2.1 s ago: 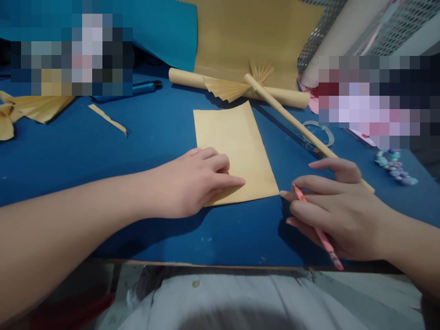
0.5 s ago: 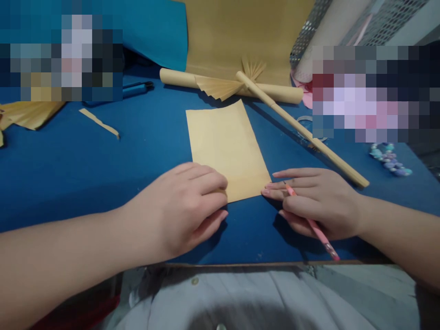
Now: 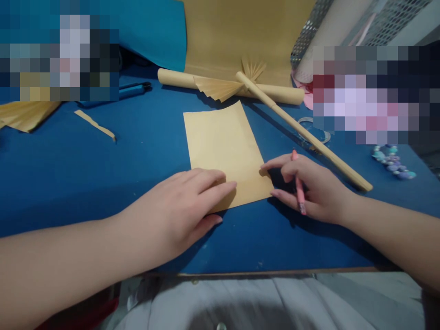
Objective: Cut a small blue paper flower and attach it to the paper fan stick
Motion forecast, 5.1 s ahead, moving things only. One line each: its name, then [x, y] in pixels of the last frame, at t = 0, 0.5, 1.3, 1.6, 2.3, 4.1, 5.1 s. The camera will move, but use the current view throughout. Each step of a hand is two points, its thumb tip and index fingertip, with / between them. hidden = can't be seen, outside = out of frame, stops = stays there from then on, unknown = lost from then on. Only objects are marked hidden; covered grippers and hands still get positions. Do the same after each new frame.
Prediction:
small yellow paper sheet: [224, 156] [229, 155] [251, 168] [246, 158] [208, 161] stops
pink pen: [299, 183] [303, 188] [326, 150] [323, 171] [343, 145] [290, 175] [292, 161]
left hand: [215, 209]/[235, 191] [215, 195]/[236, 157] [210, 184]/[238, 170] [215, 196]/[241, 185] [234, 213]/[250, 198] [223, 248]/[231, 244] [224, 236]/[232, 229]
right hand: [274, 192]/[290, 187] [278, 191]/[299, 196] [298, 147]/[298, 148] [290, 172]/[288, 166] [314, 135]/[307, 141] [261, 193]/[268, 180] [277, 181]/[284, 162]

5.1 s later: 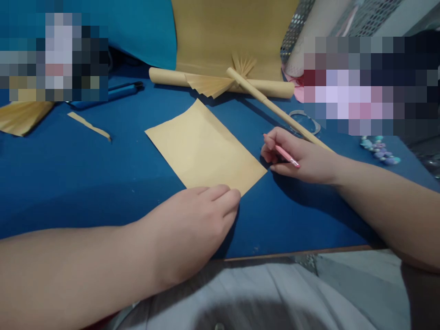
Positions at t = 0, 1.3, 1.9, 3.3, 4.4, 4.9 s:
pink pen: [282, 151] [272, 176] [271, 177] [288, 178] [290, 174] [282, 145]
left hand: [221, 225]/[229, 219] [210, 205]/[232, 180] unknown
right hand: [269, 172]/[274, 153] [255, 183]/[263, 182] [255, 181]/[264, 182] [267, 173]/[257, 174] [268, 168]/[253, 170] [256, 151]/[261, 153]

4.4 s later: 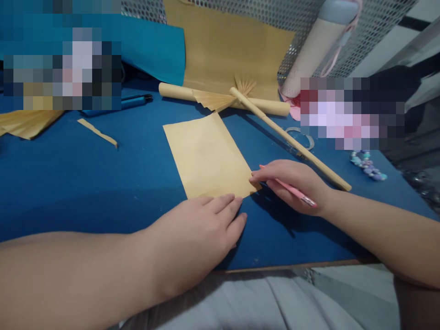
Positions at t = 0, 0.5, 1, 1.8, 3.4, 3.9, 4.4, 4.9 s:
pink pen: [288, 186] [281, 159] [279, 165] [275, 171] [285, 156] [285, 157] [286, 158] [284, 165]
left hand: [231, 240]/[245, 217] [245, 232]/[253, 212] [242, 236]/[254, 211] [250, 243]/[258, 209] unknown
right hand: [268, 180]/[254, 181] [257, 164]/[261, 165] [255, 158]/[263, 173] [242, 171]/[264, 181] [262, 147]/[268, 154] [262, 147]/[269, 155] [259, 153]/[271, 153] [253, 166]/[259, 165]

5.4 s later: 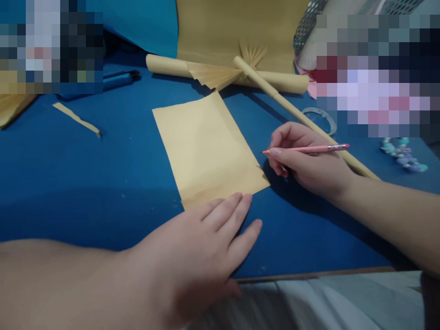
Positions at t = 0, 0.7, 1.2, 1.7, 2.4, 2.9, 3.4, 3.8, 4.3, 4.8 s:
small yellow paper sheet: [208, 157] [206, 157] [206, 157] [205, 157] [205, 158] [206, 157] [206, 159] [206, 159] [206, 153] [224, 161]
pink pen: [306, 149] [291, 173] [299, 166] [284, 175] [299, 147] [297, 178] [287, 174] [296, 157] [284, 163] [301, 154]
left hand: [244, 285]/[258, 224] [257, 276]/[269, 224] [252, 257]/[268, 226] [254, 256]/[268, 225] [255, 259]/[270, 227] [258, 264]/[271, 225] [259, 266]/[271, 226] [257, 267]/[271, 227] [230, 210]/[219, 189] [243, 211]/[235, 221]
right hand: [265, 150]/[275, 149] [246, 175]/[274, 181] [258, 162]/[272, 176] [242, 180]/[268, 183] [297, 104]/[275, 148] [245, 180]/[261, 187] [243, 177]/[264, 182] [259, 148]/[276, 162] [258, 177]/[271, 165] [262, 163]/[279, 157]

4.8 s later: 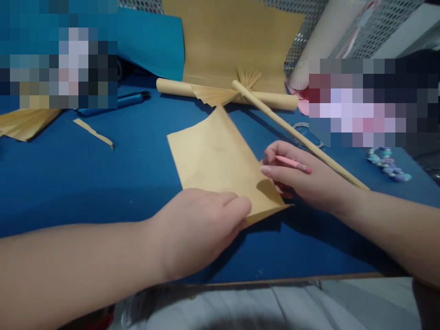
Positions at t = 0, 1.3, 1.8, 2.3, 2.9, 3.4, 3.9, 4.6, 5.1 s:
small yellow paper sheet: [222, 170] [247, 25] [241, 48] stops
pink pen: [289, 163] hidden [350, 125] [366, 146] [292, 167] [284, 148] [255, 131] [330, 214] [326, 218]
blue paper sheet: [140, 40] [140, 40] [129, 25] hidden [197, 185] [189, 176] [183, 177] [213, 199] [234, 185]
left hand: [239, 214]/[232, 224] [176, 106]/[171, 102] [159, 76]/[136, 69] [191, 214]/[235, 185] [260, 293]/[266, 235] [257, 287]/[263, 239] [259, 276]/[265, 232] [181, 259]/[217, 243] [198, 242]/[204, 229]
right hand: [256, 171]/[271, 166] [263, 40]/[262, 45] [306, 122]/[320, 124] [335, 125]/[316, 141] [261, 177]/[281, 167] [263, 154]/[274, 145] [246, 149]/[252, 132] [308, 252]/[319, 223] [290, 202]/[313, 219]

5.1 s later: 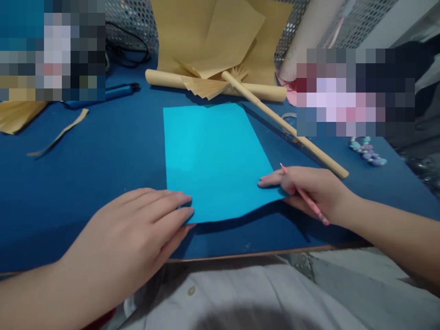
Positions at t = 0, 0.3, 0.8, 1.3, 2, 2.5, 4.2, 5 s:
pink pen: [305, 195] [298, 163] [283, 166] [282, 165] [245, 230] [303, 216] [307, 194] [319, 113]
blue paper sheet: [215, 160] [215, 152] [214, 149] [213, 149] [210, 151] [212, 152] [214, 147] [198, 156]
right hand: [274, 184]/[294, 198] [267, 172]/[288, 167] [263, 174]/[274, 167] [262, 173]/[273, 165] [227, 252]/[234, 226] [279, 215]/[277, 194] [285, 196]/[286, 192] unknown

